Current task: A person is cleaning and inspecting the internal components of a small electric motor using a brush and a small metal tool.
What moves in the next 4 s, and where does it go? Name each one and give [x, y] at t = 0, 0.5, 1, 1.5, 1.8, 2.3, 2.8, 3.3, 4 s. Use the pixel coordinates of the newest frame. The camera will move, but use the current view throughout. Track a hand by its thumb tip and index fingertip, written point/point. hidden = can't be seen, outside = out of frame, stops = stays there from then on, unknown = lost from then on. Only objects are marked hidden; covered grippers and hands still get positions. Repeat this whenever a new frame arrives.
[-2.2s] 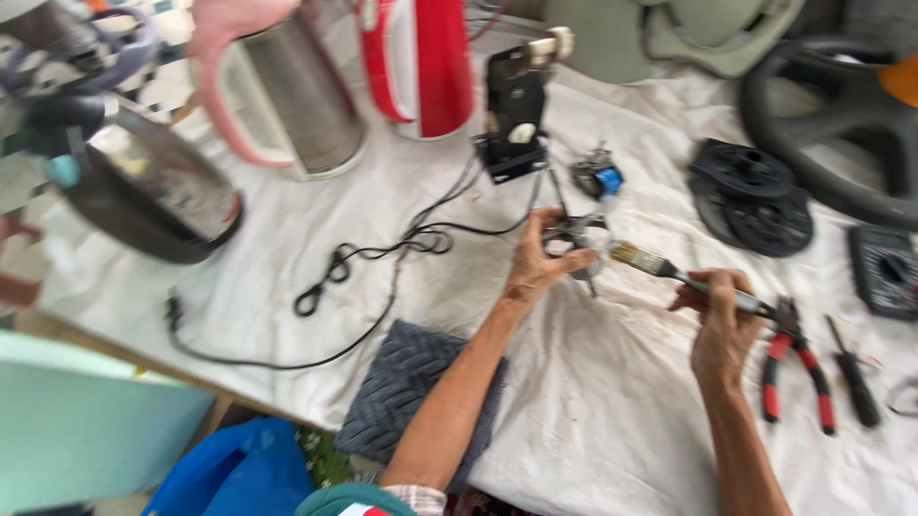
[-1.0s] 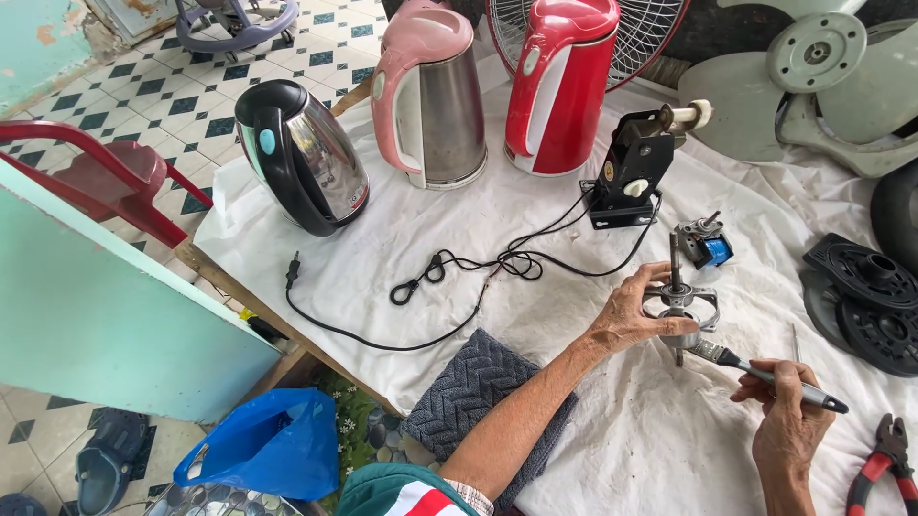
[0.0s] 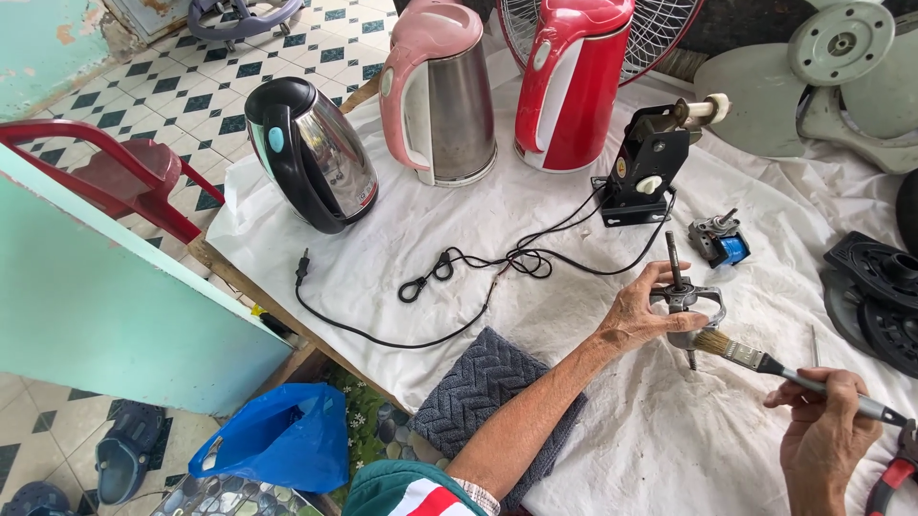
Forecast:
paintbrush with gray handle: [798, 377] [796, 374] [797, 370] [803, 369] [831, 380] [788, 359] [815, 367] stops
right hand: [834, 374]/[808, 379] [836, 366]/[804, 369] [842, 370]/[807, 368] [845, 366]/[811, 365] [858, 373]/[823, 367] [823, 363]/[791, 358] [861, 368]/[822, 362] stops

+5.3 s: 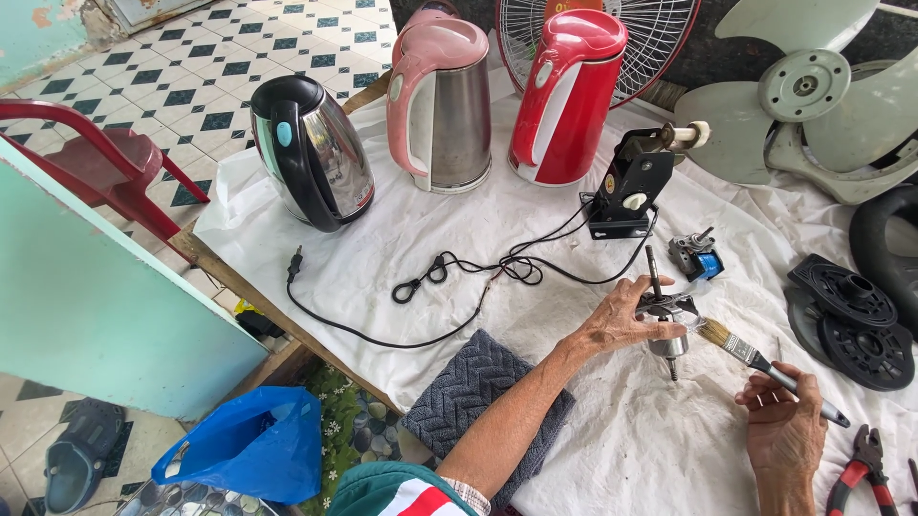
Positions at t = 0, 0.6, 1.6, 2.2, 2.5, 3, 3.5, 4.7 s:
paintbrush with gray handle: [772, 371] [773, 370] [778, 392] [766, 378] [783, 384] [746, 377] stops
left hand: [678, 332]/[672, 285] [677, 333]/[670, 284] [683, 335]/[683, 287] [682, 337]/[686, 287] [684, 341]/[690, 291] [688, 341]/[691, 291] [684, 338]/[689, 289] [684, 336]/[684, 287]
right hand: [803, 374]/[778, 368] [803, 374]/[778, 366] [803, 376]/[779, 378] [813, 374]/[776, 379] [823, 381]/[793, 387] [777, 368]/[743, 375] [782, 360]/[750, 368] [776, 366]/[752, 372]

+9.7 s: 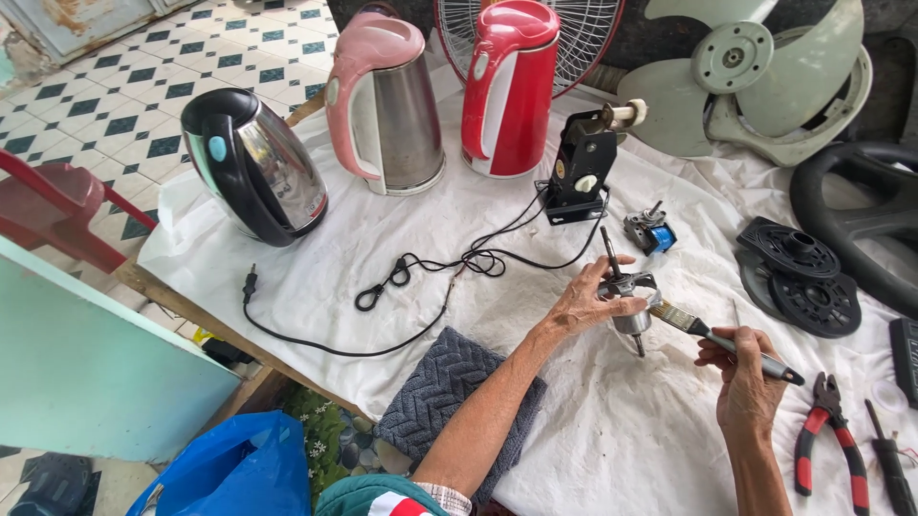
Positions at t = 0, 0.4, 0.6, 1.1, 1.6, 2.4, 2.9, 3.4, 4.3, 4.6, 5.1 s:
metal motor rotor with shaft and end bracket: [627, 297] [631, 299] [628, 294] [636, 290] [633, 298] [637, 296] [636, 295] [616, 293] [609, 284] [623, 293] [628, 295]
paintbrush with gray handle: [720, 340] [741, 344] [719, 345] [712, 338] [721, 338] [727, 349] [730, 342] [717, 338] [714, 335] [710, 344] [726, 348]
right hand: [739, 326]/[714, 331] [770, 326]/[739, 331] [744, 324]/[712, 336] [721, 320]/[689, 328] [749, 323]/[713, 330] [740, 328]/[711, 337] [765, 326]/[726, 335] [756, 325]/[726, 329] [743, 329]/[716, 338] [732, 328]/[705, 338] [747, 330]/[726, 340]

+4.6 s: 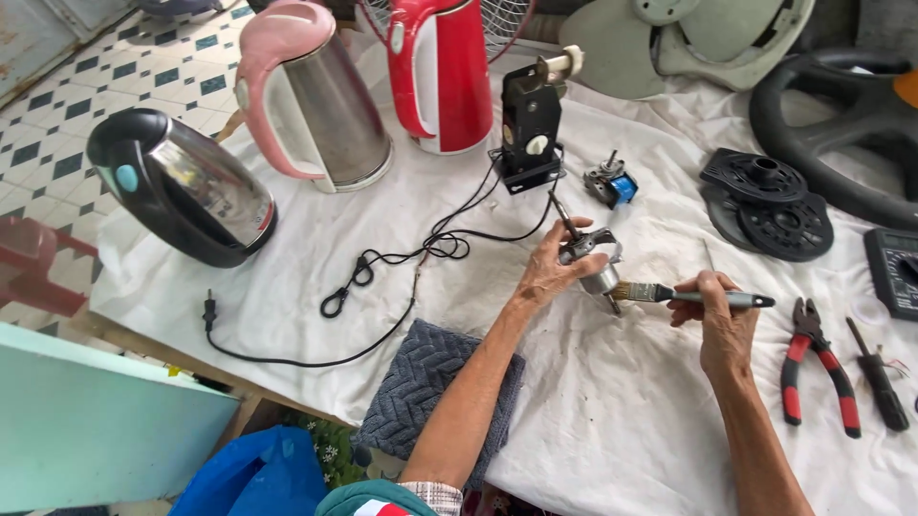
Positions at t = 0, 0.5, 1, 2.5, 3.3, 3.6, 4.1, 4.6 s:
metal motor rotor with shaft and end bracket: [591, 258] [595, 260] [596, 259] [595, 260] [596, 260] [595, 260] [597, 259] [612, 264]
paintbrush with gray handle: [688, 295] [705, 296] [703, 296] [710, 296] [711, 295] [709, 294] stops
left hand: [606, 262]/[594, 225] [609, 262]/[598, 228] [608, 263]/[597, 227] [606, 263]/[596, 227] [607, 264]/[596, 228] [607, 263]/[595, 227] [611, 267]/[603, 226] [622, 287]/[615, 230]
right hand: [708, 276]/[683, 290] [723, 275]/[703, 288] [720, 275]/[699, 291] [732, 276]/[705, 290] [733, 275]/[706, 289] stops

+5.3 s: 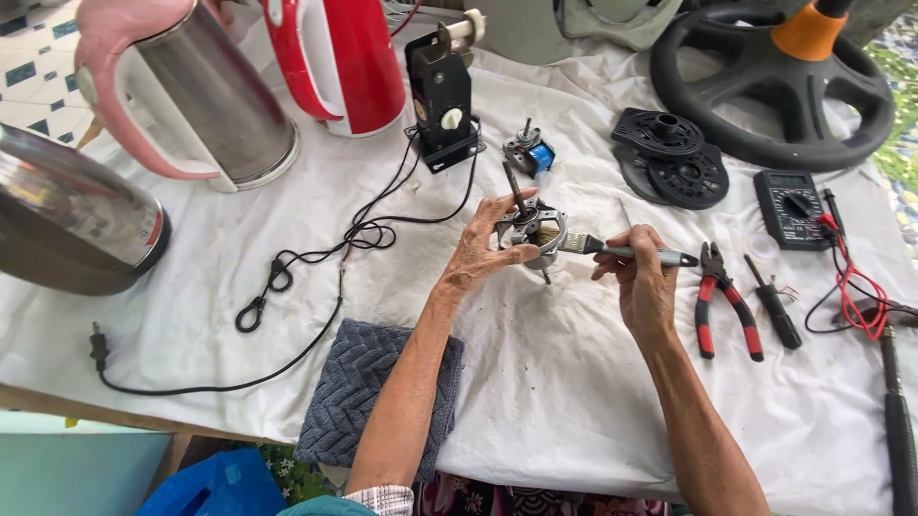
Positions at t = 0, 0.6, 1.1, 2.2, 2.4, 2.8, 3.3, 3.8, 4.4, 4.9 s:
metal motor rotor with shaft and end bracket: [534, 232] [519, 226] [518, 227] [514, 226] [520, 227] [519, 226] [521, 220] [521, 224] stops
paintbrush with gray handle: [615, 249] [596, 244] [590, 244] [582, 256] [592, 254] [588, 252] [591, 249] [592, 249] [605, 245] [609, 246]
left hand: [542, 256]/[527, 188] [529, 240]/[514, 189] [535, 239]/[511, 185] [533, 239]/[503, 183] [531, 241]/[504, 188] [531, 241]/[510, 185] [529, 240]/[509, 184] [529, 242]/[511, 187] [529, 244]/[501, 180] [531, 243]/[506, 180]
right hand: [634, 230]/[613, 242] [618, 230]/[595, 238] [608, 234]/[583, 237] [586, 245]/[568, 248] [594, 240]/[576, 243] [601, 240]/[580, 242] [600, 240]/[578, 242] [599, 241]/[574, 243] [620, 232]/[597, 235] [624, 230]/[600, 236]

